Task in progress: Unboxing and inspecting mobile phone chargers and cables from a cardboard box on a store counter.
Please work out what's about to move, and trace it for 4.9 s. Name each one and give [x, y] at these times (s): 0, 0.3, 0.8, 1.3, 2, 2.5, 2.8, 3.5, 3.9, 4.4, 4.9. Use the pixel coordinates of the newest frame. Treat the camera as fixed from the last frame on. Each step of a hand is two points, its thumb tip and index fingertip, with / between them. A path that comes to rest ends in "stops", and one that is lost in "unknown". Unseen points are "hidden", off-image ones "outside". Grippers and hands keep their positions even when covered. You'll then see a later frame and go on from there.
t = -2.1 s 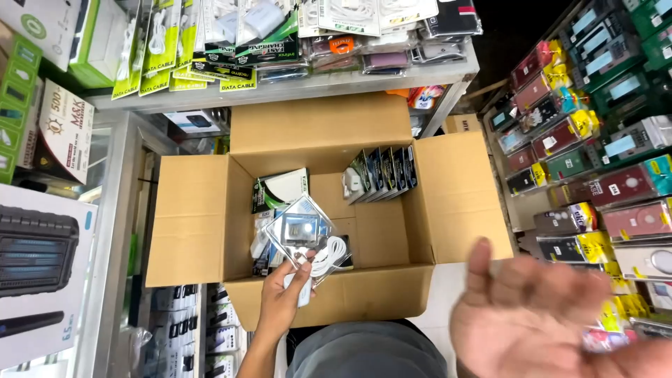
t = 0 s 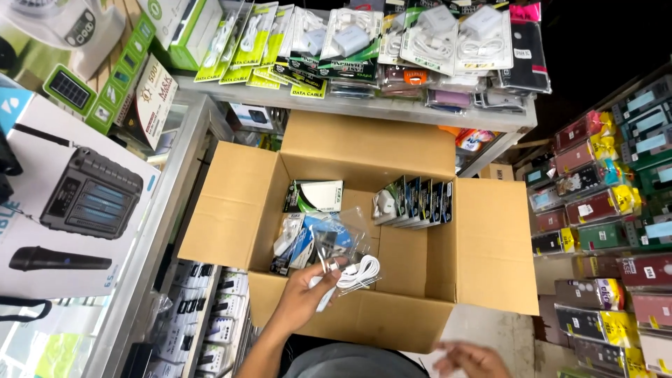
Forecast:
coiled white cable: [359, 273] [381, 273] [378, 276] [385, 273] [384, 270] [381, 267] [381, 261] [381, 262] [378, 267] [383, 283] [385, 286]
white charger adapter: [322, 293] [340, 283] [334, 279] [341, 271] [342, 267] [343, 264] [348, 266] [342, 267] [342, 269] [349, 277] [354, 283]
clear plastic blister tray: [344, 242] [370, 241] [374, 247] [386, 246] [385, 241] [384, 236] [387, 233] [383, 237] [381, 238] [399, 246] [400, 249]
left hand: [339, 274]/[349, 263] [359, 270]/[368, 258] [358, 270]/[364, 264] [366, 266]/[372, 261] [366, 256]/[371, 249] [366, 255]/[372, 249] [374, 271]/[371, 245] [367, 266]/[369, 252] [367, 265]/[369, 255] [372, 275]/[369, 256] [373, 277]/[371, 264]
right hand: [458, 346]/[443, 340] [413, 276]/[412, 244] [390, 274]/[386, 261] [403, 268]/[396, 261] [405, 259]/[394, 249] [398, 255]/[394, 246] [399, 251]/[394, 243] [385, 267]/[387, 250] [389, 265]/[387, 253] [385, 269]/[439, 212] [382, 265]/[409, 230]

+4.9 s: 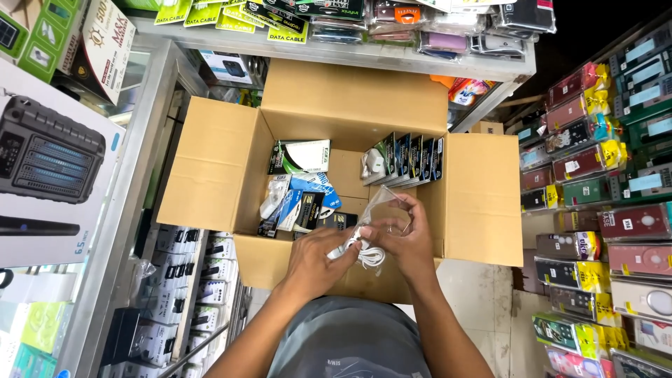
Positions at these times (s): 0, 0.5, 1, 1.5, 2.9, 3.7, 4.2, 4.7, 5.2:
coiled white cable: [370, 253] [377, 268] [341, 226] [322, 247] [316, 224] [330, 218] [326, 222] [324, 226] [309, 235]
white charger adapter: [337, 252] [339, 261] [321, 254] hidden [368, 185] [377, 199] [344, 193] [342, 199] [331, 209]
clear plastic blister tray: [384, 215] [386, 223] [332, 196] [301, 216] [323, 197] [337, 199] [340, 197] [330, 208] [325, 214]
left hand: [357, 246]/[354, 232] [361, 255]/[358, 239] [314, 225]/[325, 216] [294, 250]/[297, 239] [313, 207]/[315, 192] [334, 209]/[330, 200] [343, 226]/[336, 209] [338, 225]/[331, 216] [316, 229]/[315, 222]
right hand: [366, 232]/[393, 196] [372, 239]/[399, 200] [348, 249]/[342, 232] [327, 270]/[327, 261] [370, 198]/[390, 167] [369, 197]/[387, 182] [330, 203]/[349, 174] [335, 191]/[347, 185] [342, 206]/[347, 190]

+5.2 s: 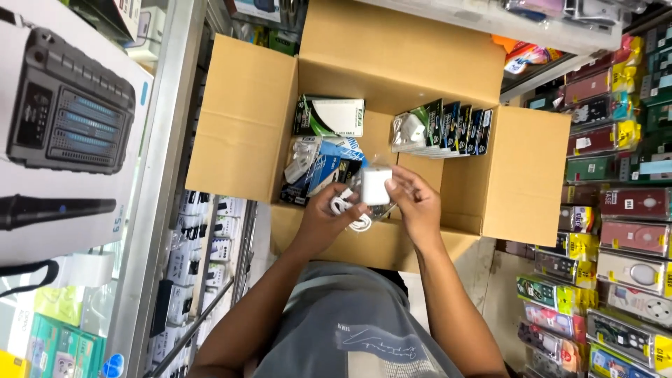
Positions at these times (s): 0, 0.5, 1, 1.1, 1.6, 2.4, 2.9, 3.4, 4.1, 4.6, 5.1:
coiled white cable: [352, 213] [366, 216] [418, 215] [419, 220] [427, 227] [412, 216] [436, 235] [424, 230] [400, 208] [415, 206] [429, 205]
white charger adapter: [376, 186] [388, 185] [438, 184] [443, 190] [448, 196] [427, 185] [455, 207] [440, 200] [420, 179] [428, 177] [436, 176]
clear plastic blister tray: [370, 191] [386, 191] [433, 191] [437, 197] [442, 205] [424, 198] [452, 214] [437, 213] [414, 186] [424, 186] [433, 187]
green and white backing card: [331, 117] [331, 117] [331, 117] [331, 117] [335, 110] [333, 119] [330, 122] [332, 130] [381, 179] [398, 176] [369, 174]
left hand: [360, 208]/[357, 199] [361, 200]/[363, 189] [344, 125]/[350, 137] [345, 123]/[350, 132] [342, 126]/[345, 127] [319, 134]/[322, 135] [307, 125]/[316, 131] [317, 147]/[309, 140] [359, 217]/[357, 203] [367, 213]/[382, 186] [355, 198]/[352, 179]
right hand: [392, 185]/[394, 166] [395, 195]/[384, 186] [452, 191]/[432, 180] [458, 197]/[436, 182] [462, 205]/[440, 187] [443, 189]/[415, 176] [469, 212]/[444, 198] [456, 205]/[428, 191] [431, 186]/[426, 162] [427, 178]/[403, 164] [466, 181]/[423, 166]

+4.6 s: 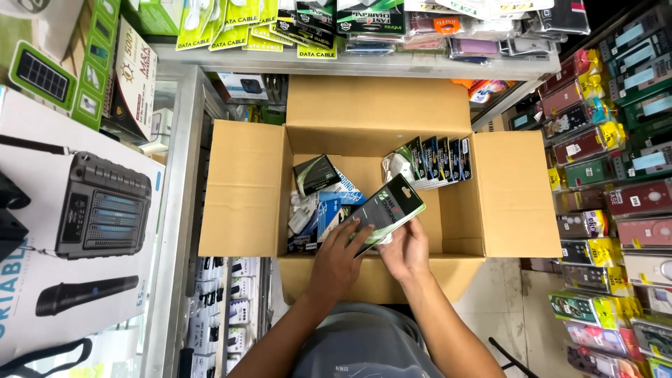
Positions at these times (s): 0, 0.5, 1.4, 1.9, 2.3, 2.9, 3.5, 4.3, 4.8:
coiled white cable: [406, 238] [419, 234] [384, 226] [376, 225] [376, 224] [369, 231] [367, 236] [334, 240] [289, 270]
white charger adapter: [411, 209] [418, 207] [367, 206] [351, 163] stops
clear plastic blister tray: [410, 218] [419, 216] [401, 186] [401, 195] [401, 194] [392, 201] [378, 206] [339, 206] [283, 245]
green and white backing card: [382, 213] [355, 216] [372, 256] [366, 261] [365, 261] [362, 265] [359, 270] [333, 264] [297, 287]
left hand: [360, 252]/[368, 225] [346, 240]/[342, 223] [359, 281]/[362, 239] [357, 278]/[360, 228] [360, 272]/[357, 228] [358, 274]/[353, 231] [354, 245]/[354, 223] [329, 246]/[327, 226] [279, 284]/[271, 265]
right hand: [412, 210]/[388, 200] [448, 206]/[406, 199] [396, 198]/[422, 175] [388, 200]/[420, 182] [389, 199]/[423, 182] [381, 209]/[415, 190] [399, 215]/[404, 179] [395, 198]/[392, 172] [348, 164]/[351, 156]

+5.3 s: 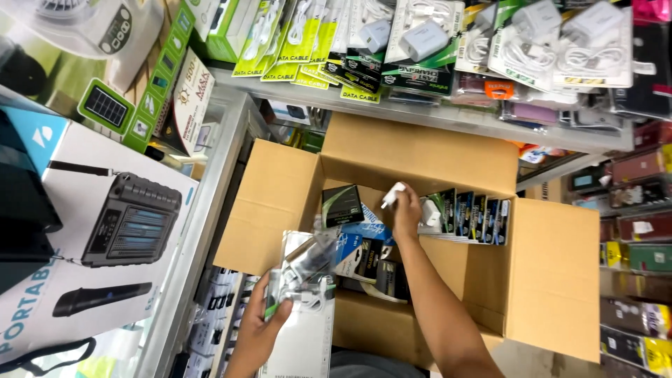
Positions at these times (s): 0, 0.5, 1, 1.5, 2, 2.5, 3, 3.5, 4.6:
coiled white cable: [304, 292] [372, 295] [372, 297] [369, 306] [367, 310] [368, 317] [369, 333] stops
white charger adapter: [393, 194] [406, 263] [398, 275] [395, 278] [390, 288] [373, 286] [372, 297] [377, 297] [376, 303]
clear plastic blister tray: [310, 262] [393, 264] [395, 269] [384, 268] [374, 274] [368, 285] [371, 299] [373, 299] [373, 311]
green and white backing card: [302, 320] [354, 320] [344, 331] [336, 338] [336, 342] [351, 328] [362, 333] [366, 325] [367, 331]
left hand: [288, 302]/[275, 270] [357, 286]/[356, 253] [359, 296]/[358, 265] [356, 306]/[353, 272] [356, 312]/[356, 278] [353, 311]/[351, 263] [358, 311]/[360, 270] [361, 318]/[366, 283] [356, 305]/[370, 294]
right hand: [395, 193]/[401, 185] [424, 271]/[420, 238] [426, 279]/[414, 248] [420, 275]/[418, 252] [411, 282]/[416, 248] [391, 280]/[389, 251] [362, 321]/[373, 268] [400, 276]/[383, 266] [383, 302]/[377, 280]

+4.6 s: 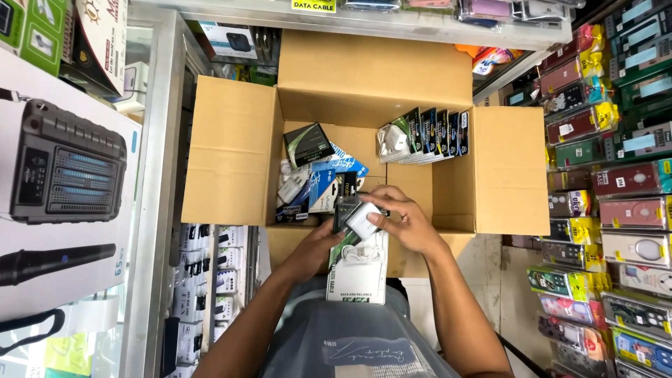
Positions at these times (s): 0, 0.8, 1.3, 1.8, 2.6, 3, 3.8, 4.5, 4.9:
coiled white cable: [362, 253] [348, 265] [388, 153] [380, 149] stops
white charger adapter: [364, 220] [364, 249] [397, 143] [384, 138] stops
clear plastic blister tray: [360, 234] [357, 257] [393, 148] [383, 144] stops
green and white backing card: [358, 252] [365, 241] [402, 143] [392, 137] stops
green and white packaged charger: [308, 147] [308, 147] [308, 147] [308, 147] [308, 147] [307, 147] [338, 190] [325, 198] [368, 192]
left hand: [343, 232]/[354, 220] [352, 228]/[355, 212] [305, 218]/[305, 205] [281, 228]/[281, 215] [290, 220]/[291, 209] [305, 180]/[309, 151] [305, 156]/[310, 152] [280, 174]/[335, 161] [389, 219]/[368, 172]
right hand: [370, 219]/[361, 201] [389, 229]/[390, 223] [416, 149]/[415, 147] [400, 142]/[411, 133] [425, 171]/[427, 163] [417, 216]/[415, 209] [367, 228]/[384, 178] [349, 220]/[356, 190] [383, 210]/[372, 188]

